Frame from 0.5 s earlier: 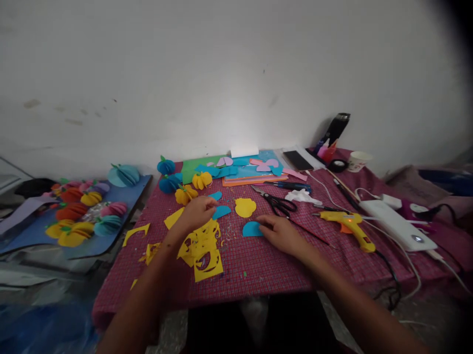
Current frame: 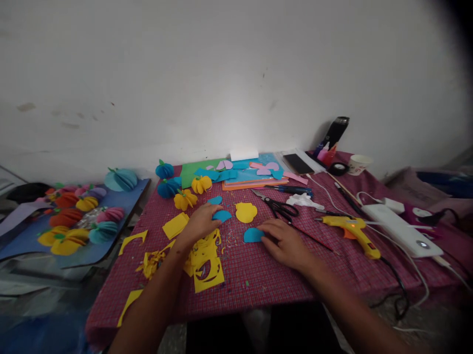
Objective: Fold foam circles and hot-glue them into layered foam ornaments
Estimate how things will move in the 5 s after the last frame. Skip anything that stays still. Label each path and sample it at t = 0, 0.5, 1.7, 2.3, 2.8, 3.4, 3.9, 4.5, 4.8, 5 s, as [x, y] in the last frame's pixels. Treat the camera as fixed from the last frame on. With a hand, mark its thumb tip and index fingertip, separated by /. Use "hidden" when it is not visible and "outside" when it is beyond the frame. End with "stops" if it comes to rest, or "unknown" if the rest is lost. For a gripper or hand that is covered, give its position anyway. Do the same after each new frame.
folded blue foam circle: [253, 235] [252, 235] [255, 236] [256, 235] [257, 234] [284, 232] [285, 234] [267, 215] [271, 218] [273, 219]
folded blue foam circle: [221, 215] [220, 218] [254, 210] [260, 206] [261, 208] [287, 225] [288, 227] [270, 210] [275, 214] [276, 213]
left hand: [219, 221]/[224, 212] [221, 212]/[218, 215] [247, 225]/[251, 219] [252, 242]/[251, 236] [252, 235]/[254, 233] [286, 273]/[280, 239] [284, 270]/[273, 235] [274, 257]/[275, 236] [250, 260]/[243, 240] [277, 257]/[269, 231]
right hand: [265, 238]/[255, 232] [262, 244]/[257, 246] [260, 213]/[262, 217] [267, 210]/[266, 212] [268, 212]/[268, 215] [292, 233]/[294, 236] [293, 235]/[292, 238] [276, 215]/[280, 221] [279, 220]/[282, 223] [279, 220]/[283, 223]

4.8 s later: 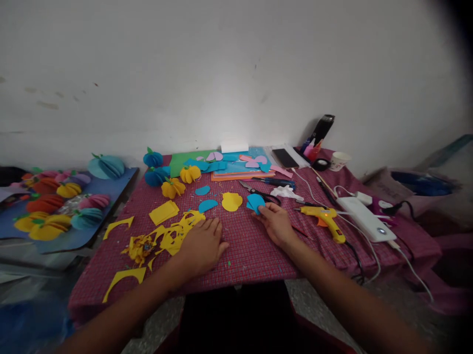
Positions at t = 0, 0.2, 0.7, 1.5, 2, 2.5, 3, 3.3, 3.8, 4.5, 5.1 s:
left hand: [231, 243]/[227, 226] [256, 240]/[251, 218] [238, 248]/[230, 224] [260, 267]/[254, 231] [239, 253]/[231, 222] [243, 255]/[235, 223] [239, 271]/[233, 234] [243, 299]/[241, 250] [234, 282]/[238, 256] [215, 251]/[212, 259] [247, 256]/[243, 227]

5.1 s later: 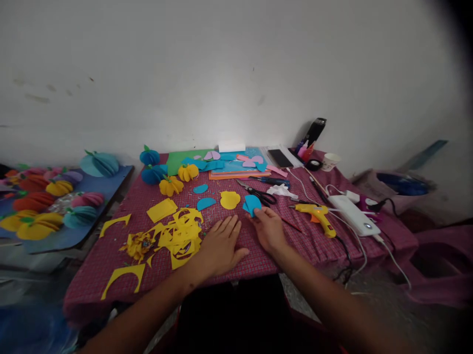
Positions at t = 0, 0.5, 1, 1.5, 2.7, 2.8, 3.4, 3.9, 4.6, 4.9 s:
folded blue foam circle: [250, 207] [248, 209] [252, 211] [237, 218] [236, 221] stops
folded blue foam circle: [253, 202] [251, 203] [255, 204] [237, 210] [242, 215] [242, 214] [227, 207] [222, 214] stops
left hand: [245, 251]/[241, 224] [260, 258]/[253, 227] [230, 270]/[223, 237] [222, 206]/[231, 198] [227, 222]/[236, 216] [225, 221]/[235, 217] [225, 209]/[225, 213] [223, 218]/[224, 218] [225, 212]/[224, 218] unknown
right hand: [258, 209]/[262, 214] [256, 209]/[260, 212] [259, 211]/[263, 214] [241, 214]/[246, 218] [248, 218]/[250, 223] [247, 217]/[250, 222] [246, 219]/[241, 215] [247, 228]/[238, 222] [294, 221]/[288, 216] unknown

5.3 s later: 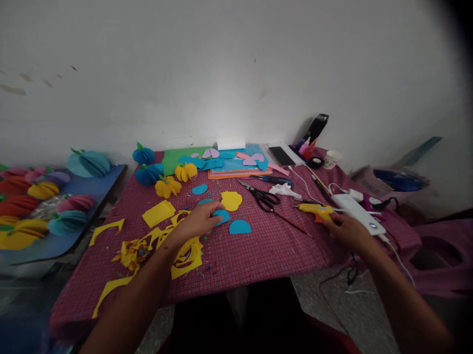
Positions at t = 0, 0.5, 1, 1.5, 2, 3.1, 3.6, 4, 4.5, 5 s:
yellow hot glue gun: [320, 212] [334, 209] [282, 216] [273, 214] [264, 217] [271, 215] [294, 217] [299, 216] stops
left hand: [221, 217]/[227, 212] [219, 217]/[222, 213] [229, 234]/[239, 233] [236, 245]/[242, 236] [223, 221]/[233, 221] [233, 228]/[238, 224] [237, 233]/[247, 224] [239, 233]/[249, 226] [242, 234]/[250, 231] [241, 236]/[251, 232]
right hand: [320, 219]/[325, 225] [329, 224]/[327, 225] [284, 230]/[279, 225] [274, 225]/[270, 223] [266, 229]/[262, 226] [272, 225]/[270, 227] [291, 224]/[285, 229] [296, 222]/[287, 227] stops

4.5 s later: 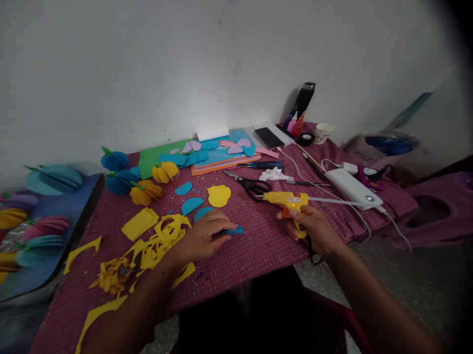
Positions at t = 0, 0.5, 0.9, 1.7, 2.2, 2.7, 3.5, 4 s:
yellow hot glue gun: [291, 204] [291, 203] [291, 204] [243, 221] stops
folded blue foam circle: [234, 230] [232, 233] [230, 226] [223, 227] stops
left hand: [231, 234]/[239, 229] [230, 236]/[240, 231] [224, 222]/[232, 219] [218, 225]/[225, 224] [217, 223]/[226, 224] stops
right hand: [289, 210]/[282, 215] [289, 210]/[282, 215] [289, 211]/[281, 216] [246, 235]/[247, 235] [245, 233]/[246, 233] [244, 234]/[249, 236] stops

